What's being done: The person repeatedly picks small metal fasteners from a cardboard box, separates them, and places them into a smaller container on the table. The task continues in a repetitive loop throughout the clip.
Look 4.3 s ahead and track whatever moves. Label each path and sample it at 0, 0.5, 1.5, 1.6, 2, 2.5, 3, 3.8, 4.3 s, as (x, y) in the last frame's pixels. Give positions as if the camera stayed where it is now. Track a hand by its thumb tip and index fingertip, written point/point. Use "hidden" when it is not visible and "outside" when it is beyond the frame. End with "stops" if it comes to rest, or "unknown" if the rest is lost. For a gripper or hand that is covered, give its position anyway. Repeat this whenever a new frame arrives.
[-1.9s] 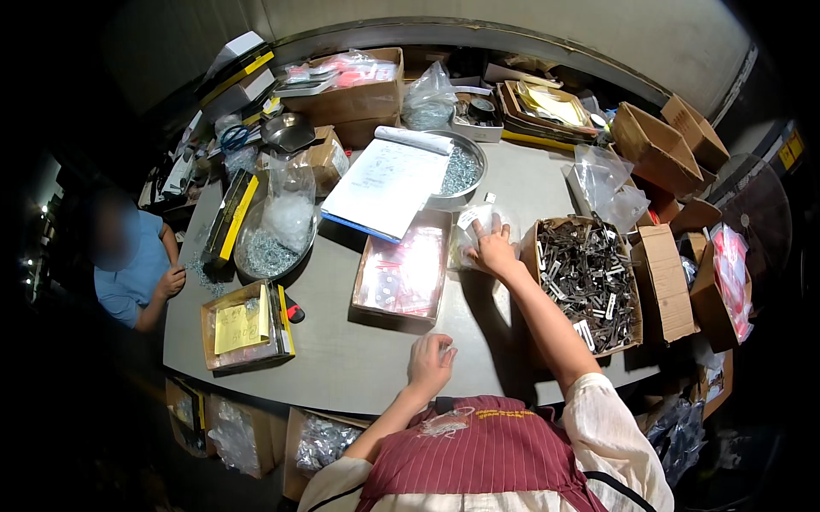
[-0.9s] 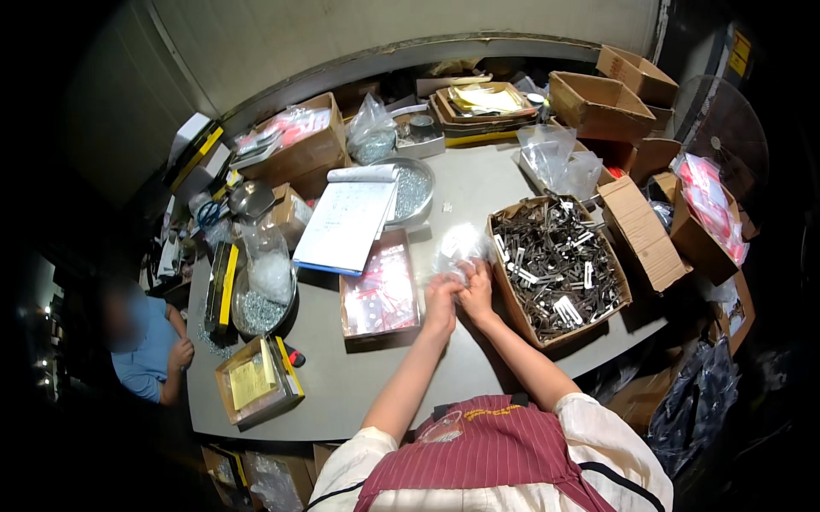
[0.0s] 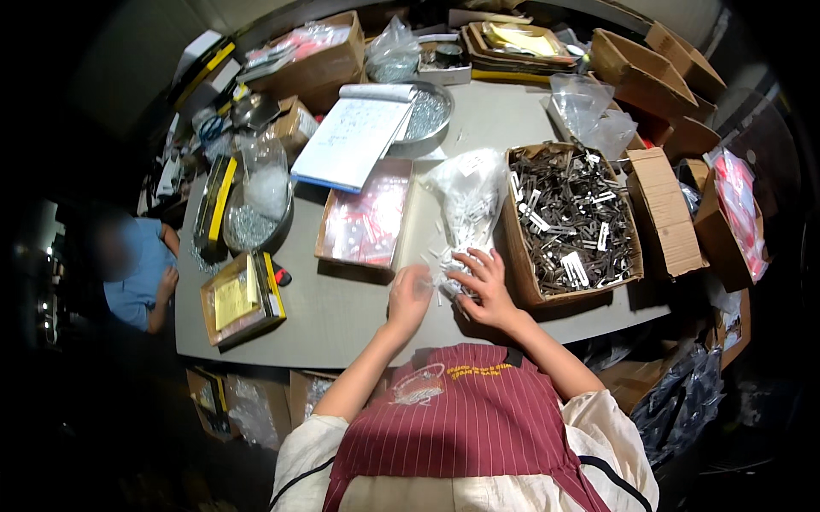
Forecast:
small clear zip bag: (422, 282) (420, 314) (473, 312) (472, 309) (453, 309) (454, 306) (443, 307) (450, 308) (478, 289)
few metal brackets: hidden hidden hidden hidden hidden (542, 197) (574, 188) (548, 239) (542, 262)
left hand: (426, 288)/(425, 271) (425, 322)/(424, 311) (483, 316)/(481, 308) (483, 312)/(481, 305) (467, 310)/(463, 303) (466, 307)/(462, 301) (454, 307)/(452, 301) (461, 308)/(459, 301) (491, 290)/(486, 283)
right hand: (461, 293)/(454, 276) (476, 316)/(487, 301) (515, 301)/(501, 284) (538, 253)/(533, 236) (558, 222)/(556, 214) (541, 199)/(555, 194) (574, 191)/(576, 188) (555, 246)/(547, 232) (518, 260)/(522, 253)

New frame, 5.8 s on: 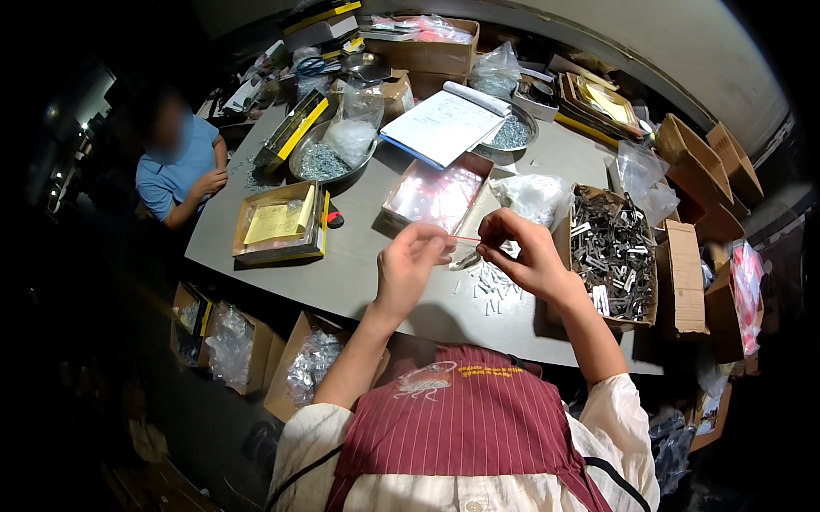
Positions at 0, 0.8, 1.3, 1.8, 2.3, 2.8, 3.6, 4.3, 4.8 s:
small clear zip bag: (461, 253) (399, 281) (340, 321) hidden hidden hidden hidden hidden hidden
small clear zip bag: hidden hidden hidden (450, 191) (430, 270) (431, 278) (510, 313) (538, 316) (523, 310)
few metal brackets: (464, 261) (380, 312) (342, 334) hidden hidden hidden hidden hidden hidden
few white wall plugs: hidden hidden hidden hidden hidden (458, 282) (538, 303) hidden hidden
left hand: (439, 239)/(444, 238) (387, 273)/(387, 274) (324, 306)/(330, 310) (359, 283)/(355, 273) (421, 254)/(423, 242) (416, 269)/(423, 261) (515, 311)/(505, 302) (541, 320)/(550, 305) (532, 317)/(530, 306)
right hand: (482, 249)/(488, 236) (409, 281)/(411, 273) (412, 228)/(419, 225) (455, 194)/(450, 185) (471, 253)/(467, 238) (458, 292)/(466, 290) (536, 304)/(542, 295) (556, 350)/(544, 321) (600, 306)/(605, 304)

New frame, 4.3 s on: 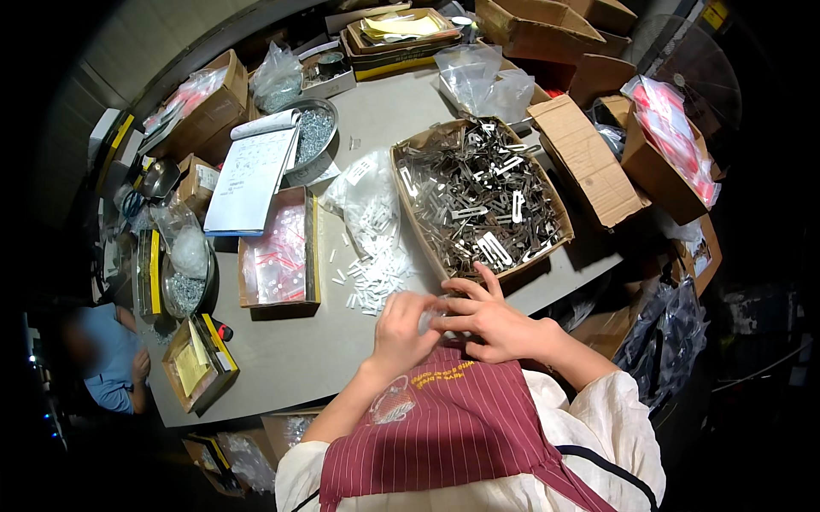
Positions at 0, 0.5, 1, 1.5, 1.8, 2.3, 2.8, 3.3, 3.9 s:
small clear zip bag: (428, 320) (414, 317) (407, 320) (403, 324) (395, 327) (382, 335) (382, 333) (375, 335) (390, 299)
few metal brackets: (493, 250) (489, 243) (491, 242) (487, 243) (500, 243) (491, 239) (498, 236) (498, 218) (421, 286)
left hand: (435, 319)/(432, 303) (429, 316)/(418, 310) (422, 317)/(411, 310) (417, 322)/(408, 315) (408, 326)/(398, 320) (395, 334)/(385, 328) (393, 333)/(383, 327) (387, 330)/(378, 326) (408, 294)/(401, 287)
right hand: (467, 342)/(434, 324) (502, 249)/(507, 243) (495, 248)/(502, 246) (496, 252)/(504, 249) (504, 249)/(510, 246) (502, 246)/(504, 247) (498, 242)/(505, 229) (493, 216)/(498, 209) (433, 274)/(421, 269)

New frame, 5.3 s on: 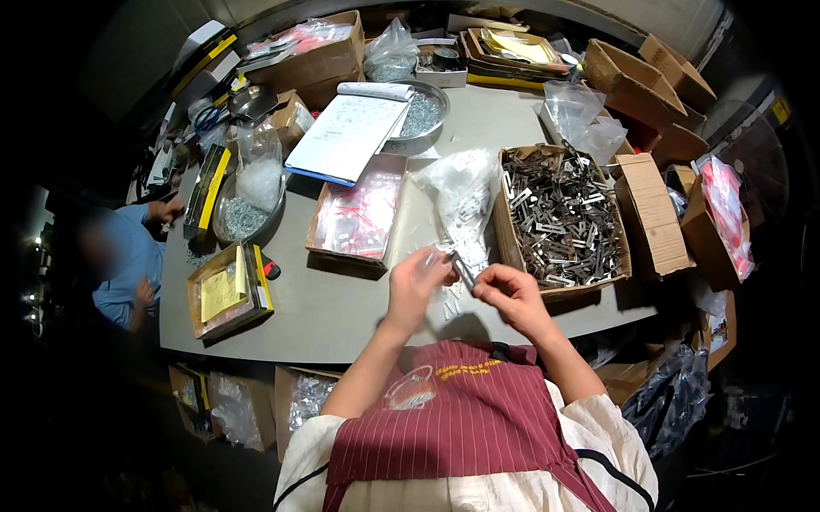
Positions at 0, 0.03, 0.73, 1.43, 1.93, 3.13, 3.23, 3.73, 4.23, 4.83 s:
small clear zip bag: (434, 265) (433, 265) (446, 297) (391, 302) (334, 324) hidden hidden hidden hidden hidden
small clear zip bag: hidden hidden hidden hidden hidden (391, 302) (387, 306) (404, 316) (469, 306) (494, 290)
few metal brackets: (463, 270) (466, 267) (446, 297) hidden hidden hidden hidden hidden hidden hidden
few white wall plugs: hidden hidden hidden hidden hidden hidden (458, 289) (467, 289) (501, 283) hidden
left hand: (447, 264)/(447, 261) (447, 265)/(448, 262) (466, 306)/(464, 295) (382, 299)/(381, 297) (317, 322)/(319, 321) (381, 282)/(384, 278) (383, 289)/(386, 283) (399, 307)/(398, 305) (474, 312)/(458, 307) (496, 296)/(500, 269)
right hand: (476, 290)/(480, 291) (480, 287)/(483, 287) (464, 304)/(467, 297) (397, 305)/(400, 295) (355, 319)/(353, 311) (452, 295)/(455, 282) (454, 305)/(465, 297) (468, 304)/(473, 295) (500, 289)/(504, 281) (522, 321)/(500, 298)

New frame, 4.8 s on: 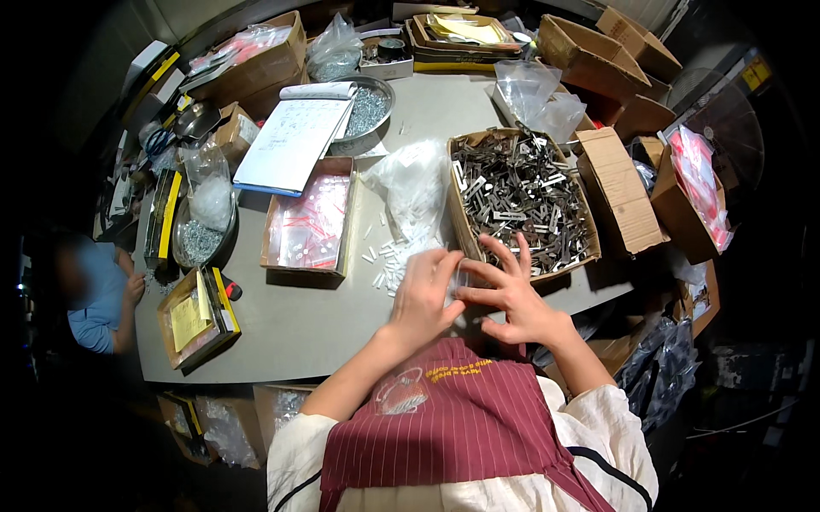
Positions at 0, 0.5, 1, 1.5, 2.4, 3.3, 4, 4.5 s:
small clear zip bag: (454, 289) (430, 286) (427, 286) (429, 287) (437, 293) (432, 290) (384, 305) (318, 351)
few metal brackets: hidden (508, 176) (502, 175) (498, 173) (546, 215) (435, 290) (393, 322) hidden
left hand: (457, 294)/(457, 267) (438, 285)/(431, 278) (439, 285)/(433, 279) (438, 287)/(433, 282) (448, 292)/(441, 285) (444, 299)/(444, 278) (361, 289)/(365, 285) (298, 343)/(300, 343)
right hand: (486, 319)/(460, 297) (506, 183)/(504, 173) (501, 184)/(501, 172) (496, 182)/(498, 168) (534, 217)/(546, 213) (460, 316)/(444, 298) (390, 293)/(392, 279) (329, 344)/(330, 329)

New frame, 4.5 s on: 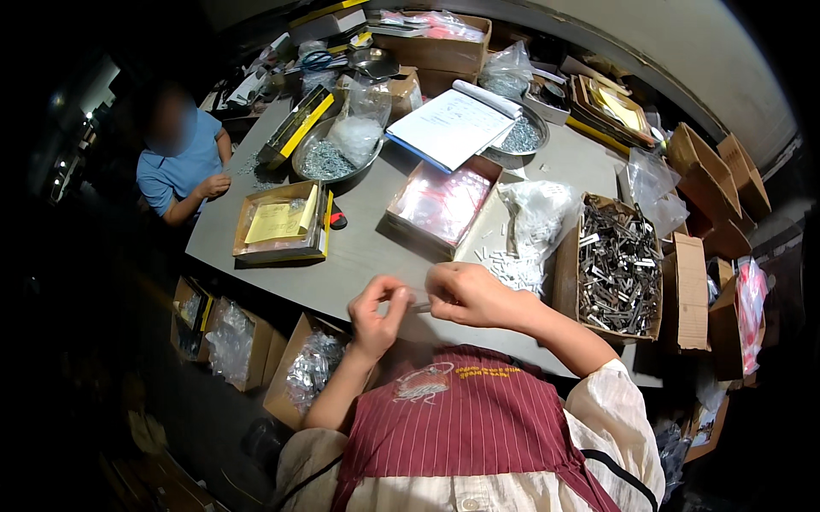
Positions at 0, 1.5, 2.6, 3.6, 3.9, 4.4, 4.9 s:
small clear zip bag: hidden (469, 297) (510, 303) (504, 313) (502, 311) (537, 301) (521, 299)
few metal brackets: hidden hidden hidden (601, 305) (609, 296) (561, 293) (544, 287)
few white wall plugs: hidden (497, 309) (518, 300) (501, 313) (500, 311) hidden hidden
left hand: (401, 289)/(402, 290) (466, 285)/(466, 285) (507, 307)/(514, 291) (513, 320)/(512, 307) (513, 317)/(512, 305) (545, 280)/(549, 285) (534, 280)/(537, 289)
right hand: (434, 302)/(440, 291) (491, 327)/(502, 319) (538, 315)/(526, 296) (599, 309)/(603, 302) (619, 298)/(620, 300) (575, 303)/(578, 295) (565, 285)/(557, 278)

